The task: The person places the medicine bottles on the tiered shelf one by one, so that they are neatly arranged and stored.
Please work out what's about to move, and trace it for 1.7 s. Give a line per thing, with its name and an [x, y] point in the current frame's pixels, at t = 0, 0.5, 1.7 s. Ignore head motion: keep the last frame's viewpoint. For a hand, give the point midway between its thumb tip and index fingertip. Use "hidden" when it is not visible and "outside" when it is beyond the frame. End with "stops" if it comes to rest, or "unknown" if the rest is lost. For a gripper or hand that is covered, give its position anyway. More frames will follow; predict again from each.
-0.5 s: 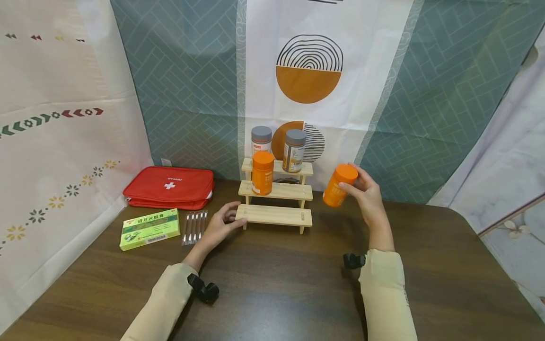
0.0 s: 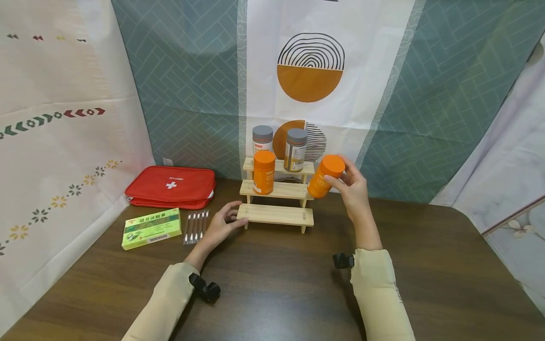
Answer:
orange medicine bottle: [325, 177] [303, 177] [295, 176]
right hand: [330, 165] [305, 167] [296, 164]

